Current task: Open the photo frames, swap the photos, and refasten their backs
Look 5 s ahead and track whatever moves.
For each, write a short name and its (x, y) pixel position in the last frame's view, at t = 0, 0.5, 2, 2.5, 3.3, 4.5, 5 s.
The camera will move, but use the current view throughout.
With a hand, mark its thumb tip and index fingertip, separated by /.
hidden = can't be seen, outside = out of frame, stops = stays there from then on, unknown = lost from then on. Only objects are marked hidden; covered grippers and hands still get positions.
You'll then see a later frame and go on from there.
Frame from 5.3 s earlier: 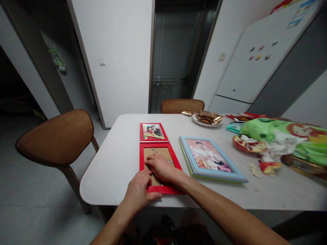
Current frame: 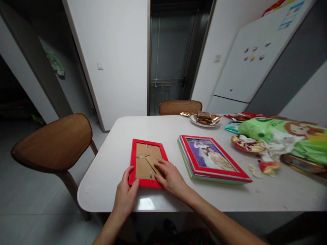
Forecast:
red photo frame: (149, 162) (153, 169) (154, 170) (153, 170) (154, 169) (158, 169) (157, 170)
brown backing board with stand: (149, 162) (152, 167) (150, 169) (148, 170) (151, 168) (117, 173) (107, 172)
left hand: (138, 177)/(134, 167) (141, 186)/(138, 173) (147, 195)/(146, 187) (148, 195)/(145, 188) (148, 196)/(146, 189) (106, 174)/(105, 168) (166, 182)/(165, 165)
right hand: (157, 175)/(154, 165) (159, 181)/(154, 171) (152, 162)/(149, 160) (144, 157)/(146, 156) (154, 173)/(153, 166) (172, 165)/(171, 154) (166, 161)/(170, 146)

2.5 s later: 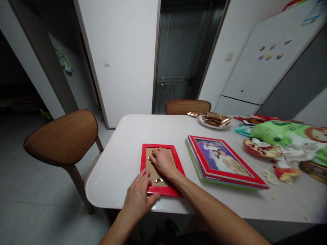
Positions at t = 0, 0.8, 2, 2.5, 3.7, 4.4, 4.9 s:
brown backing board with stand: (160, 169) (162, 167) (126, 170) (119, 168) stops
photo of couple in red dress and dark suit: hidden hidden (164, 166) (164, 160) (140, 167) (145, 155) (172, 164)
left hand: (156, 194)/(153, 187) (157, 195)/(154, 187) (114, 170)/(113, 164) (177, 182)/(176, 164) (125, 177)/(126, 167) (139, 161)/(137, 152) (157, 179)/(153, 164)
right hand: (151, 155)/(153, 155) (162, 172)/(161, 165) (181, 165)/(180, 154) (177, 160)/(180, 146) (166, 166)/(164, 155) (156, 156)/(156, 146) (180, 158)/(174, 146)

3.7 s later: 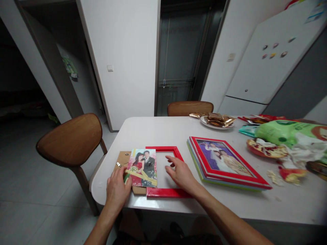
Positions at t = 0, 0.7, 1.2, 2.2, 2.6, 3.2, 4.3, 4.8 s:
red photo frame: (167, 171) (167, 171) (167, 171) (166, 171) (169, 171) (169, 171) (169, 167) (172, 165)
brown backing board with stand: (123, 163) (123, 163) (123, 163) (123, 163) (126, 169) (159, 164) (184, 166) (193, 169)
photo of couple in red dress and dark suit: (143, 167) (147, 156) (173, 165) (164, 169) (168, 169) hidden hidden hidden
left hand: (129, 177)/(129, 168) (141, 161)/(139, 153) (159, 179)/(155, 165) (153, 187)/(152, 171) (120, 192)/(117, 178) (154, 182)/(152, 165) (170, 191)/(163, 177) unknown
right hand: (168, 166)/(165, 156) (157, 156)/(158, 147) (181, 159)/(175, 147) (168, 163)/(167, 151) (127, 188)/(129, 172) (172, 176)/(163, 162) (175, 164)/(178, 165) (177, 165)/(180, 167)

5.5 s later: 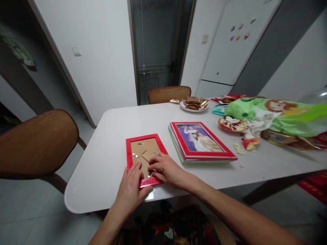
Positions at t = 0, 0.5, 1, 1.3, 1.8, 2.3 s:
red photo frame: (148, 159) (147, 160) (148, 161) (147, 161) (147, 161) (142, 152)
brown backing board with stand: (147, 157) (145, 157) (147, 159) (147, 160) (146, 161) (142, 151)
left hand: (149, 186)/(145, 181) (149, 188)/(145, 181) (148, 189)/(145, 181) (147, 190)/(144, 183) (147, 190)/(144, 183) (139, 177)/(135, 179)
right hand: (153, 172)/(149, 172) (152, 174)/(145, 176) (136, 158)/(134, 160) (137, 156)/(133, 156) (141, 141)/(142, 140) (161, 142)/(153, 143)

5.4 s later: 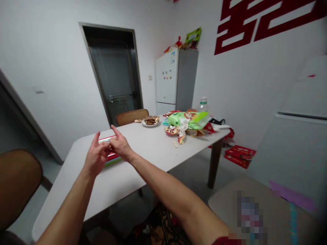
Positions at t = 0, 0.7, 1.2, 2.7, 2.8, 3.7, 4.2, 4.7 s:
red photo frame: (107, 145) (107, 145) (107, 145) (116, 181) (117, 185) (121, 187) stops
brown backing board with stand: hidden hidden hidden (113, 181) (114, 184) (119, 187) stops
left hand: (109, 145)/(103, 132) (92, 145)/(96, 142) (76, 143)/(90, 157) (126, 207)/(127, 184) (128, 209)/(129, 186) (127, 213)/(124, 193) (117, 226)/(115, 210) (115, 223)/(113, 210)
right hand: (108, 141)/(111, 128) (103, 139)/(98, 143) (96, 135)/(98, 152) (125, 177)/(120, 168) (127, 179)/(121, 172) (135, 179)/(132, 176) (131, 176)/(129, 175) (128, 174)/(130, 175)

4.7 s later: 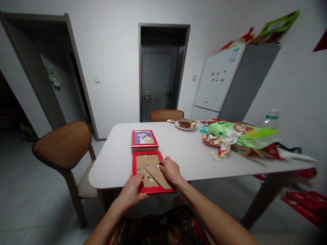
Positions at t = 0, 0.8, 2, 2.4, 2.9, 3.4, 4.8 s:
brown backing board with stand: (151, 171) (151, 171) (150, 171) (148, 171) (150, 168) (152, 164) (124, 172)
left hand: (146, 197)/(146, 186) (146, 198)/(144, 189) (146, 196)/(146, 182) (146, 196)/(146, 182) (148, 194)/(148, 180) (149, 182)/(146, 171) (123, 171)/(121, 162)
right hand: (161, 164)/(161, 165) (157, 165)/(156, 164) (142, 162)/(142, 162) (146, 157)/(146, 157) (152, 169)/(153, 163) (157, 168)/(156, 163) (168, 164)/(170, 155)

